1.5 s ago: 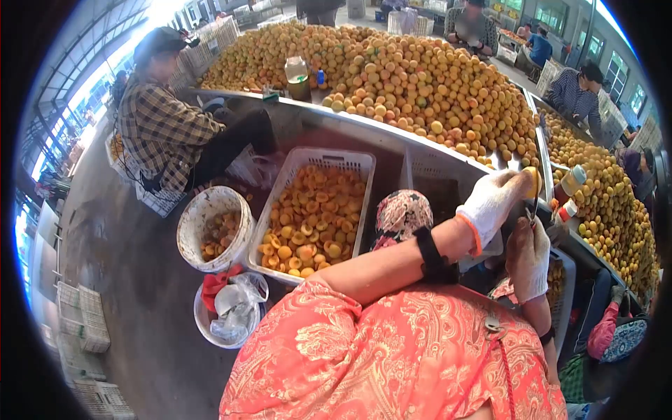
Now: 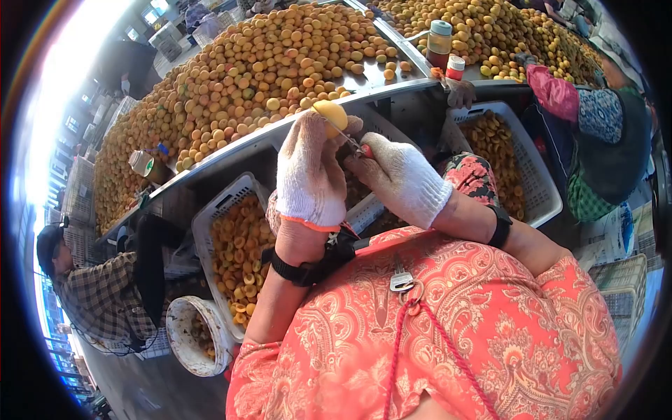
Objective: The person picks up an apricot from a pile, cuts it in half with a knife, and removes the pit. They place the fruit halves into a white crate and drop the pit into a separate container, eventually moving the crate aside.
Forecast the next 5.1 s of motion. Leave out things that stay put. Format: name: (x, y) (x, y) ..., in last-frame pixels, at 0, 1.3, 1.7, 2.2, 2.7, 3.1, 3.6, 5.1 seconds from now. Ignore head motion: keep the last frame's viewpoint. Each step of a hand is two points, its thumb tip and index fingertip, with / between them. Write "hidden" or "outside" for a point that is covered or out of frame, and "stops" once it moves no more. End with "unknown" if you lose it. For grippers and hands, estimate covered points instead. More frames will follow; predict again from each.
red-handled curved knife: (355, 146) (368, 146) (372, 144) (377, 142) (373, 141) (375, 134) (377, 130) (390, 79)
yellow-orange apricot: (329, 117) (334, 112) (345, 111) (342, 108) (342, 104) (349, 100) (347, 96) hidden
left hand: (306, 116)/(336, 109) (332, 112)/(328, 103) (341, 114)/(344, 109) (333, 109)/(346, 107) (335, 100)/(341, 102) (346, 115)/(352, 101) (340, 92)/(347, 94) (365, 100)/(390, 109)
right hand: (352, 160)/(361, 155) (367, 165)/(376, 173) (364, 161)/(368, 170) (370, 156)/(379, 169) (367, 156)/(372, 167) (372, 147)/(380, 152) (374, 142)/(382, 153) (382, 88)/(383, 97)

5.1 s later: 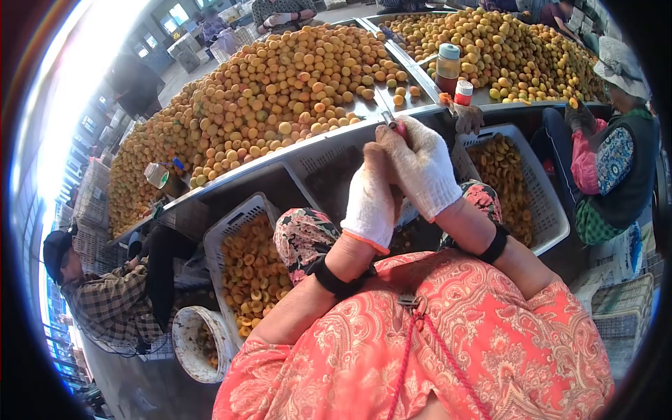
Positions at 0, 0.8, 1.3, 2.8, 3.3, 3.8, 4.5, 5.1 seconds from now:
red-handled curved knife: (390, 121) (391, 131) (470, 111) (458, 138) (455, 133) (445, 133) (362, 184) (359, 195)
yellow-orange apricot: hidden (381, 170) (377, 165) (393, 184) (389, 167) (363, 165) hidden hidden
left hand: (365, 142)/(391, 148) (361, 136)/(390, 140) (363, 140)/(388, 150) (395, 155)/(406, 158) (404, 177)/(402, 160) (377, 165)/(378, 167) (347, 163)/(353, 155) (331, 198)/(351, 198)
right hand: (381, 131)/(384, 138) (392, 144)/(399, 136) (434, 113)/(430, 124) (433, 118)/(430, 138) (426, 122)/(424, 144) (419, 125)/(414, 146) (348, 182)/(349, 171) (349, 216)/(351, 200)

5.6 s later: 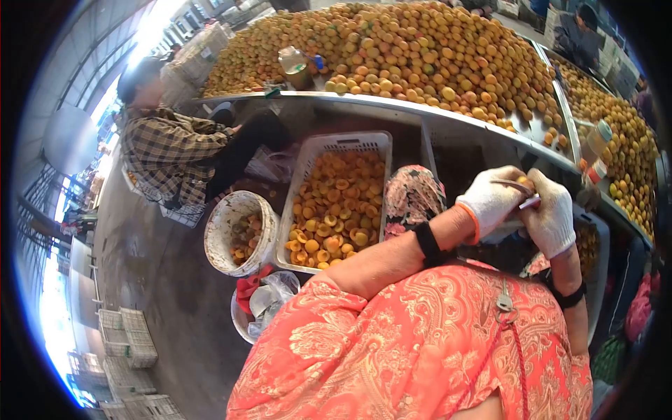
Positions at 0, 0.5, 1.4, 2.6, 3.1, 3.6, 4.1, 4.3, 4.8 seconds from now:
red-handled curved knife: (529, 199) (544, 181) (520, 178) (544, 176) (541, 177) (540, 174) (544, 175) (536, 170) (552, 165)
yellow-orange apricot: (524, 184) (511, 192) hidden hidden hidden hidden hidden hidden hidden
left hand: (531, 187)/(532, 184) (517, 170)/(523, 177) (449, 93)/(439, 81) (542, 161)/(538, 141) (549, 153)/(540, 132) (545, 145)/(543, 142) (550, 150)/(544, 141) (527, 136)/(531, 153) (526, 138)/(538, 157)
right hand: (514, 206)/(526, 190) (518, 187)/(527, 191) (517, 183)/(516, 189) (541, 185)/(542, 187) (535, 185)/(540, 187) (534, 183)/(539, 183) (538, 184)/(541, 180) (534, 183)/(538, 178) (529, 189)/(533, 176)

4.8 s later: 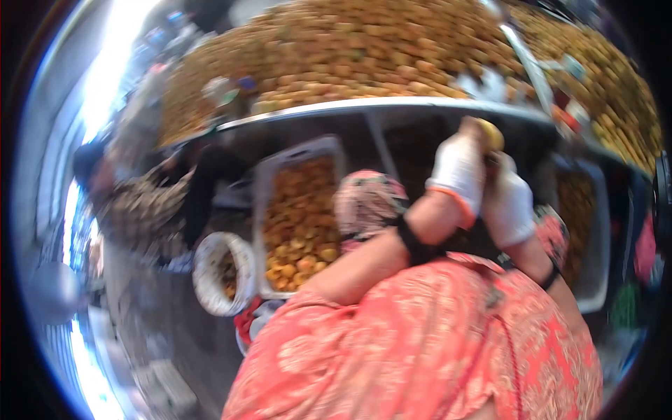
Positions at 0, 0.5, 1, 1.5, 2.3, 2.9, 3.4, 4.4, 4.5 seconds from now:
red-handled curved knife: (507, 145) (530, 135) (541, 125) (531, 130) (519, 136) (457, 129) (458, 137) (455, 116) (448, 117)
pale yellow apricot: (488, 135) (508, 146) (509, 145) hidden hidden hidden hidden hidden hidden
left hand: (467, 116)/(489, 134) (508, 155)/(511, 143) (507, 151)/(507, 150) (521, 172)/(530, 167) (505, 145)/(503, 163) (449, 128)/(468, 151) (459, 136)/(465, 163) (444, 116)/(466, 126) (439, 119)/(462, 130)
right hand: (486, 173)/(489, 156) (527, 144)/(515, 132) (529, 133)/(519, 140) (536, 155)/(523, 149) (507, 135)/(499, 139) (453, 132)/(461, 135) (455, 141)/(466, 141) (448, 118)/(460, 128) (441, 118)/(454, 127)

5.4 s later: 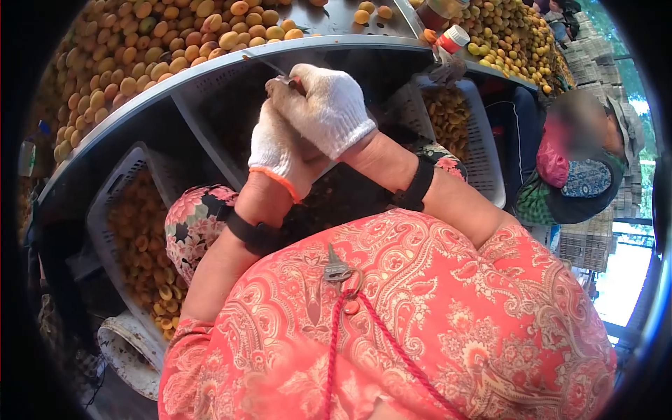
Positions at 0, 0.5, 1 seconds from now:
red-handled curved knife: (286, 79) (276, 139) (302, 114)
left hand: (269, 89)/(303, 87) (289, 121)/(317, 144) (290, 98)/(313, 117)
right hand: (271, 86)/(291, 92) (276, 151)/(292, 137) (295, 128)/(287, 105)

